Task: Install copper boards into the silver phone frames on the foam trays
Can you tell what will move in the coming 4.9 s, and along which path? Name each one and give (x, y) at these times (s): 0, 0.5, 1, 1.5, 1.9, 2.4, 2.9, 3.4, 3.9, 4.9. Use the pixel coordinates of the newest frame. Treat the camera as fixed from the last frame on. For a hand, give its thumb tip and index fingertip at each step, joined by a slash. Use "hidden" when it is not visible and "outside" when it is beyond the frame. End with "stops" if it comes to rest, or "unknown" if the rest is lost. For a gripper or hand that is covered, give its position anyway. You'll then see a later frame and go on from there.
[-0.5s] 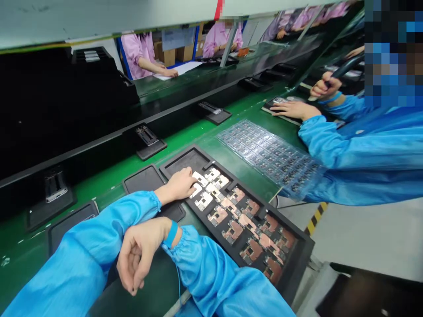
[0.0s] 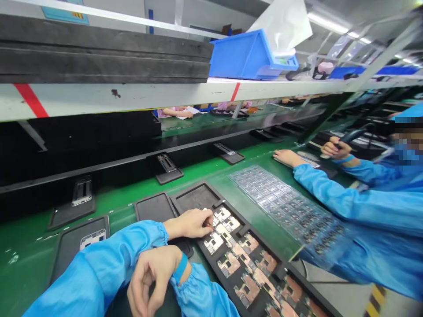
copper circuit board: (209, 224) (110, 244) (104, 266) (104, 267) (103, 267) (101, 269) (100, 273) (101, 273) stops
left hand: (213, 232)/(211, 225) (101, 236)/(102, 237) (87, 260)/(92, 261) (101, 266)/(99, 255) (93, 262)/(92, 263) (95, 273)/(91, 271) (95, 280)/(91, 272) (94, 282)/(93, 270) (94, 281)/(93, 273) (94, 284)/(91, 277)
right hand: (176, 314)/(143, 315) (119, 251)/(124, 244) (107, 257)/(112, 255) (103, 259)/(108, 257) (106, 258)/(105, 257) (107, 259)/(103, 259) (107, 261)/(103, 262) (106, 261)/(105, 264) (106, 262)/(104, 264) (103, 265)/(100, 263)

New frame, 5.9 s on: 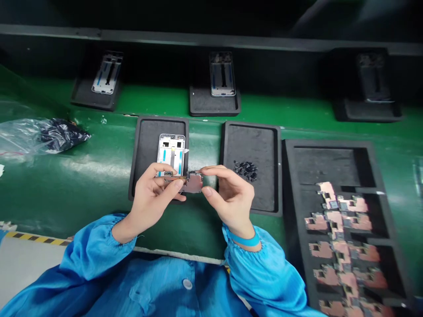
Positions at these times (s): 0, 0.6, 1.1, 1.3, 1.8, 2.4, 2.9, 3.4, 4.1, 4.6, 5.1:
copper circuit board: (188, 181) (191, 187) (206, 174) (191, 150) (180, 131) (174, 143) (177, 143) (176, 142) (174, 143) (171, 141) (173, 140)
left hand: (184, 180)/(174, 174) (185, 184)/(184, 163) (167, 178)/(170, 167) (165, 162)/(169, 147) (169, 158)/(177, 157) (179, 180)/(187, 181) (183, 182)/(190, 184) (182, 182)/(187, 183) (182, 183)/(185, 185) (165, 165)/(166, 142) (166, 163)/(169, 142)
right hand: (199, 186)/(203, 173) (175, 200)/(177, 179) (190, 182)/(194, 169) (187, 160)/(191, 146) (181, 138)/(183, 128) (177, 148)/(176, 140) (180, 148)/(178, 141) (178, 148)/(177, 140) (175, 148)/(183, 145) (174, 147)/(179, 146) (178, 146)/(183, 143)

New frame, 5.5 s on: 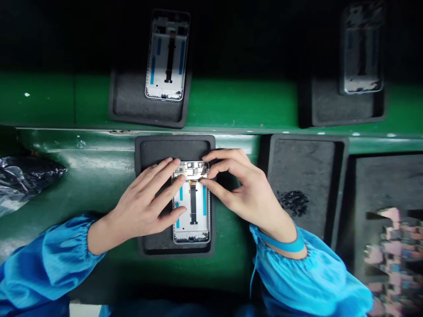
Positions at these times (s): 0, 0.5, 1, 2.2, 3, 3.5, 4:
black foam tray: (175, 195) (175, 195) (175, 195) (175, 195) (96, 130) (124, 60) (194, 72)
silver phone frame: (192, 203) (192, 203) (192, 203) (192, 203) (119, 120) (154, 45) (221, 67)
copper circuit board: (192, 170) (192, 169) (192, 168) (195, 182) (109, 67) (123, 15) hidden
left hand: (182, 204)/(185, 177) (182, 204)/(186, 177) (182, 202)/(188, 175) (154, 192)/(144, 169) (49, 84)/(55, 98) (121, 16)/outside unknown
right hand: (203, 179)/(208, 178) (206, 177)/(209, 178) (206, 175)/(207, 173) (207, 174)/(206, 171) (332, 195)/(311, 188) (281, 191)/(273, 189) outside/(351, 210)

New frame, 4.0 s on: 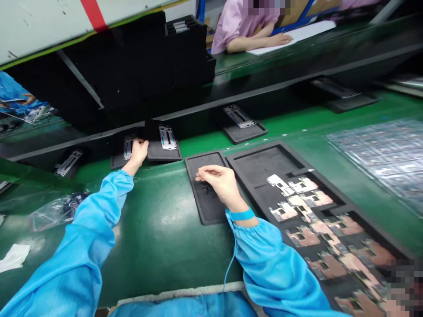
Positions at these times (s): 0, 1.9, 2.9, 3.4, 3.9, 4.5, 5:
copper circuit board: (279, 184) (238, 151) (155, 202) (152, 205) (154, 208) (154, 212) (154, 214)
right hand: (197, 171)/(197, 172) (191, 170)/(187, 169) (159, 195)/(162, 196) (157, 198)/(159, 199) (159, 200)/(156, 200) (159, 202)/(156, 202) (157, 204)/(156, 204)

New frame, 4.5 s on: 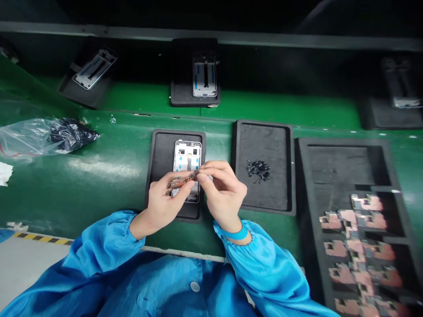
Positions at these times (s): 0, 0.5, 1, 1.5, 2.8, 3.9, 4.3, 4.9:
copper circuit board: (183, 180) (184, 184) (185, 183) (184, 170) (206, 129) (189, 148) stops
left hand: (192, 183)/(191, 175) (192, 184)/(196, 177) (194, 186)/(194, 178) (193, 173)/(192, 178) (189, 164)/(189, 155) (189, 181)/(191, 183) (189, 182)/(191, 182) (189, 183)/(196, 174)
right hand: (198, 173)/(196, 172) (198, 176)/(198, 177) (199, 172)/(202, 170) (203, 174)/(195, 168) (208, 140)/(212, 127) (193, 156)/(191, 146) (193, 156)/(191, 144) (193, 153)/(196, 137)

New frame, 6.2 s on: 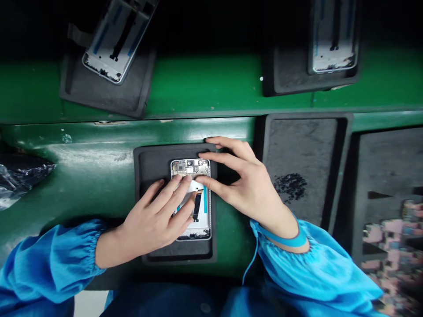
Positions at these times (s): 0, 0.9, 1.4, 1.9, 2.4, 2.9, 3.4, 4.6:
black foam tray: (176, 203) (176, 203) (176, 220) (231, 98) (295, 22) (362, 28) stops
silver phone frame: (191, 199) (191, 199) (192, 203) (273, 65) outside outside stops
copper circuit board: (190, 168) (190, 172) (206, 200) hidden outside outside stops
black foam tray: (109, 62) (109, 62) (109, 62) (109, 62) (109, 62) (158, 62) (146, 100) (173, 304)
silver phone frame: (120, 40) (120, 40) (120, 40) (120, 40) (120, 40) (171, 27) (153, 61) (187, 281)
left hand: (190, 215)/(192, 197) (164, 205)/(152, 191) (140, 223)/(133, 189) (178, 42)/(176, 36) outside (118, 46)/(104, 36) (79, 99)/(75, 80) (225, 291)/(238, 303)
right hand: (198, 176)/(198, 156) (199, 174)/(197, 156) (192, 186)/(198, 150) (317, 172)/(316, 159) (296, 169)/(289, 167) (325, 167)/(307, 160) (276, 174)/(269, 170) (238, 307)/(230, 266)

